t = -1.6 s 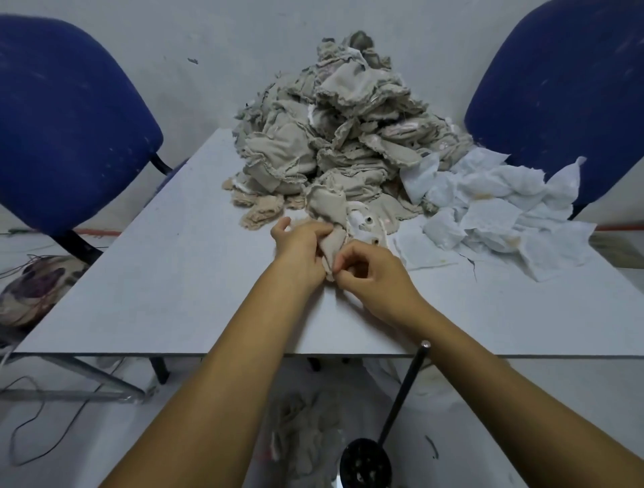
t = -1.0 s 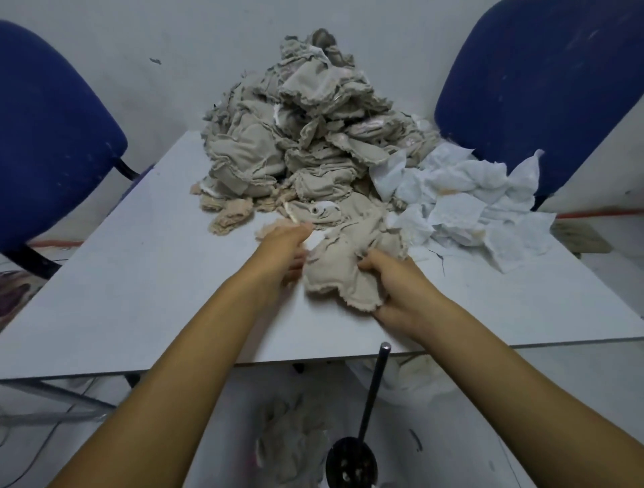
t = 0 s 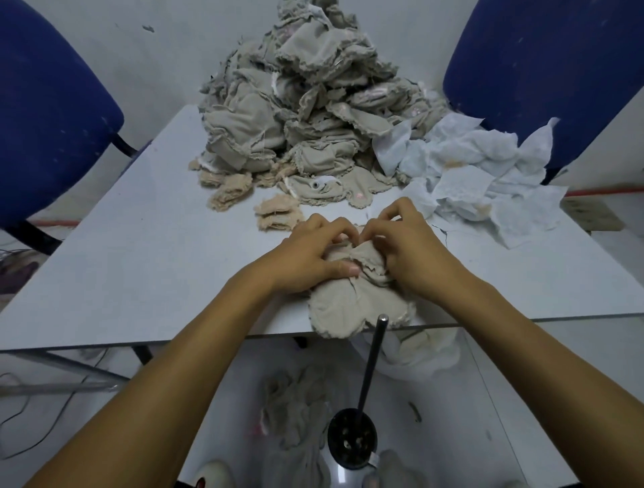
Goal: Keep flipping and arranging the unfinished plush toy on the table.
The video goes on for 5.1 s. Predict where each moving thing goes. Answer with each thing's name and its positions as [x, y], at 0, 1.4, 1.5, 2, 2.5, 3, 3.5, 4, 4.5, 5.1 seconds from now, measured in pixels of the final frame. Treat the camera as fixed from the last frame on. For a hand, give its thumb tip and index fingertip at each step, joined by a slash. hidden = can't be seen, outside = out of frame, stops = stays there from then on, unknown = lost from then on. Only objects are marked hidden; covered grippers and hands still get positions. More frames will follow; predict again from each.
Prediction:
beige plush toy skin with pink hat: [357, 292] [377, 359] [377, 351] [375, 308] [373, 353] [387, 284] [407, 258] [398, 294] [379, 344] [398, 238]
left hand: [360, 267]/[361, 246] [377, 366]/[355, 362] [377, 352]/[353, 349] [357, 301]/[341, 300] [353, 373]/[341, 367] [380, 309]/[358, 293] [369, 266]/[364, 271] [371, 287]/[356, 303] [346, 359]/[345, 358] [388, 239]/[373, 248]
right hand: [379, 245]/[357, 243] [386, 370]/[395, 367] [388, 356]/[401, 354] [396, 318]/[383, 303] [381, 361]/[392, 360] [397, 292]/[404, 288] [405, 287]/[403, 266] [394, 318]/[391, 303] [384, 364]/[391, 358] [404, 249]/[411, 256]

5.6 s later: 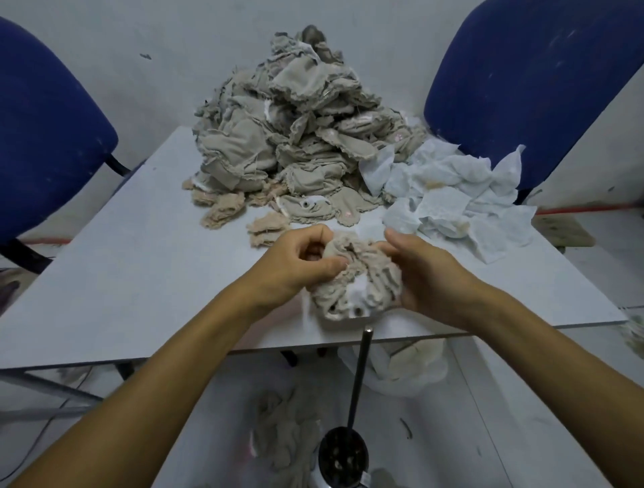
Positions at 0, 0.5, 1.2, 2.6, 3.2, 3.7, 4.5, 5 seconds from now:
beige plush toy skin with pink hat: [355, 277] [359, 280] [336, 282] [346, 275] [350, 277] [337, 273] [347, 266] [343, 276]
left hand: [349, 266]/[339, 261] [361, 268]/[349, 273] [331, 271]/[328, 273] [351, 295]/[341, 283] [353, 289]/[341, 281] [329, 274]/[325, 276] [355, 268]/[337, 274] [341, 278]/[332, 283]
right hand: [375, 242]/[351, 270] [360, 269]/[373, 277] [344, 304]/[346, 293] [343, 265]/[347, 277] [352, 268]/[358, 282] [341, 292]/[341, 284] [346, 276]/[370, 286] [346, 278]/[359, 292]

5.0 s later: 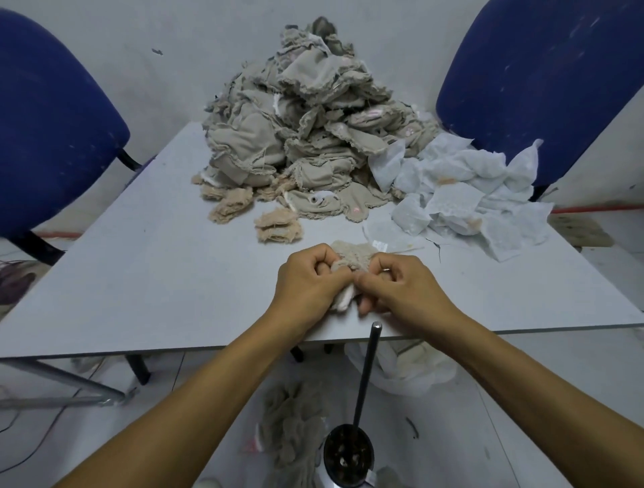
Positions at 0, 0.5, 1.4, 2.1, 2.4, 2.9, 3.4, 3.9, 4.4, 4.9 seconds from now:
beige plush toy skin with pink hat: [350, 272] [348, 269] [344, 267] [344, 268] [344, 267] [369, 268] [336, 259] [341, 258] [330, 259] [320, 249]
left hand: [348, 273]/[339, 279] [348, 284]/[342, 279] [342, 266]/[336, 271] [347, 292]/[338, 283] [336, 275]/[332, 281] [362, 282]/[359, 283] [338, 272]/[339, 254] [319, 271]/[329, 256] [306, 242]/[320, 241] [276, 235]/[288, 229]
right hand: [353, 274]/[366, 288] [357, 268]/[361, 281] [349, 270]/[357, 284] [354, 267]/[357, 279] [340, 273]/[355, 287] [368, 274]/[380, 283] [366, 238]/[367, 242] [374, 237]/[373, 246] [358, 258]/[349, 247] [388, 235]/[385, 238]

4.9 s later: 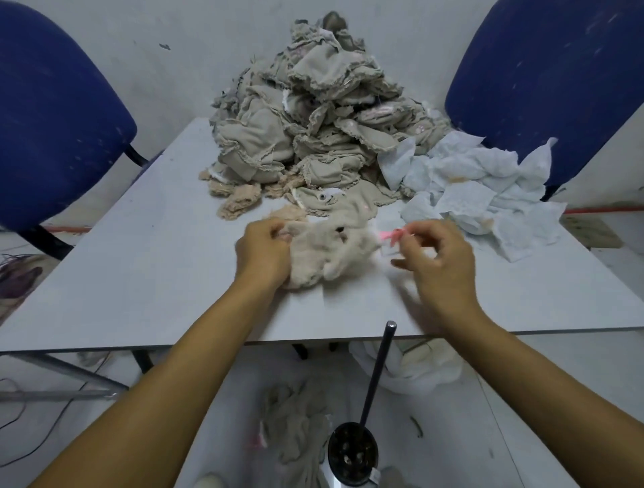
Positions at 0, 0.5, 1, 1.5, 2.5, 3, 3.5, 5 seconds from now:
beige plush toy skin with pink hat: [330, 247] [329, 249] [335, 279] [340, 291] [368, 295] [371, 303] [379, 272] [409, 350]
left hand: [285, 233]/[297, 227] [301, 232]/[295, 206] [330, 237]/[337, 238] [342, 260]/[347, 254] [355, 258]/[354, 243] [385, 257]/[372, 256] [375, 279]/[353, 293] [396, 334]/[365, 333]
right hand: [399, 234]/[397, 237] [390, 252]/[393, 238] [374, 250]/[368, 247] [383, 266]/[365, 269] [366, 274]/[353, 245] [379, 259]/[388, 258] [405, 285]/[409, 291] [396, 341]/[400, 333]

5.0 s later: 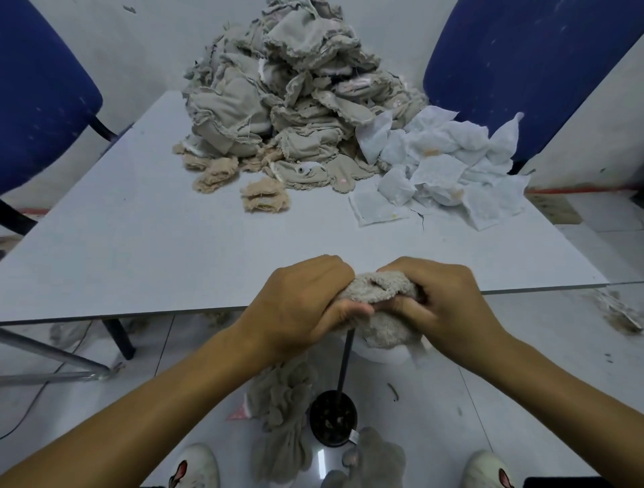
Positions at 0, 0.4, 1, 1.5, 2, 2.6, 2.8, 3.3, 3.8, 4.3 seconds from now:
beige plush toy skin with pink hat: [380, 305] [370, 317] [375, 300] [364, 312] [377, 314] [368, 315] [372, 312] [360, 319] [366, 302] [351, 305]
left hand: [367, 288]/[341, 293] [352, 289]/[337, 306] [366, 284]/[353, 281] [361, 309]/[355, 295] [352, 298]/[329, 306] [342, 311]/[328, 313] [361, 294]/[358, 281] [331, 316]/[315, 318] [356, 277]/[350, 279] [325, 277]/[315, 292]
right hand: [368, 296]/[373, 292] [364, 314]/[356, 321] [373, 290]/[376, 290] [356, 318]/[360, 277] [373, 293]/[371, 291] [344, 317]/[359, 307] [368, 328]/[368, 276] [346, 327]/[359, 304] [367, 302]/[370, 273] [363, 318]/[364, 288]

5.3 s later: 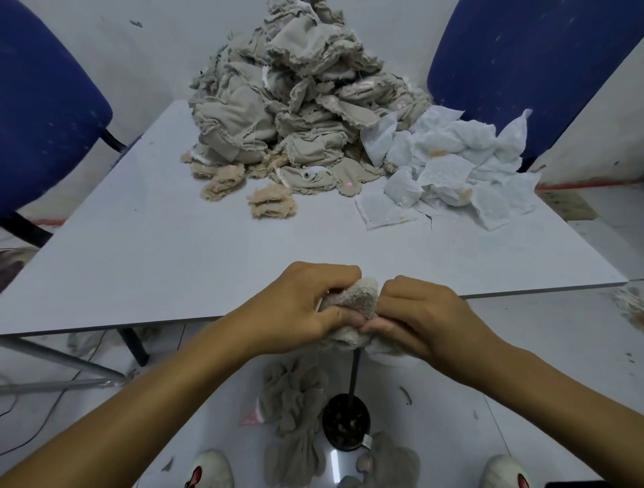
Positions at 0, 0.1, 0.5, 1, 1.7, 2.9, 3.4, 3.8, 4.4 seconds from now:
beige plush toy skin with pink hat: [354, 314] [356, 314] [344, 243] [341, 250] [352, 256] [342, 263] [342, 266] [338, 265] [348, 263]
white square sheet: [383, 210] [383, 210] [386, 210] [388, 210] [395, 181] [372, 235] [368, 235] hidden hidden
left hand: [365, 312]/[345, 309] [365, 313]/[347, 308] [319, 208]/[319, 187] [326, 237]/[334, 224] [344, 232]/[338, 232] [344, 218]/[356, 216] [348, 216]/[359, 213] [341, 216]/[352, 214] [362, 215]/[366, 209]
right hand: [366, 316]/[377, 321] [366, 313]/[380, 317] [389, 174]/[370, 158] [387, 233]/[393, 220] [383, 192]/[401, 155] [359, 236]/[358, 214] [356, 233]/[356, 219] [351, 235]/[341, 219] [366, 230]/[357, 220]

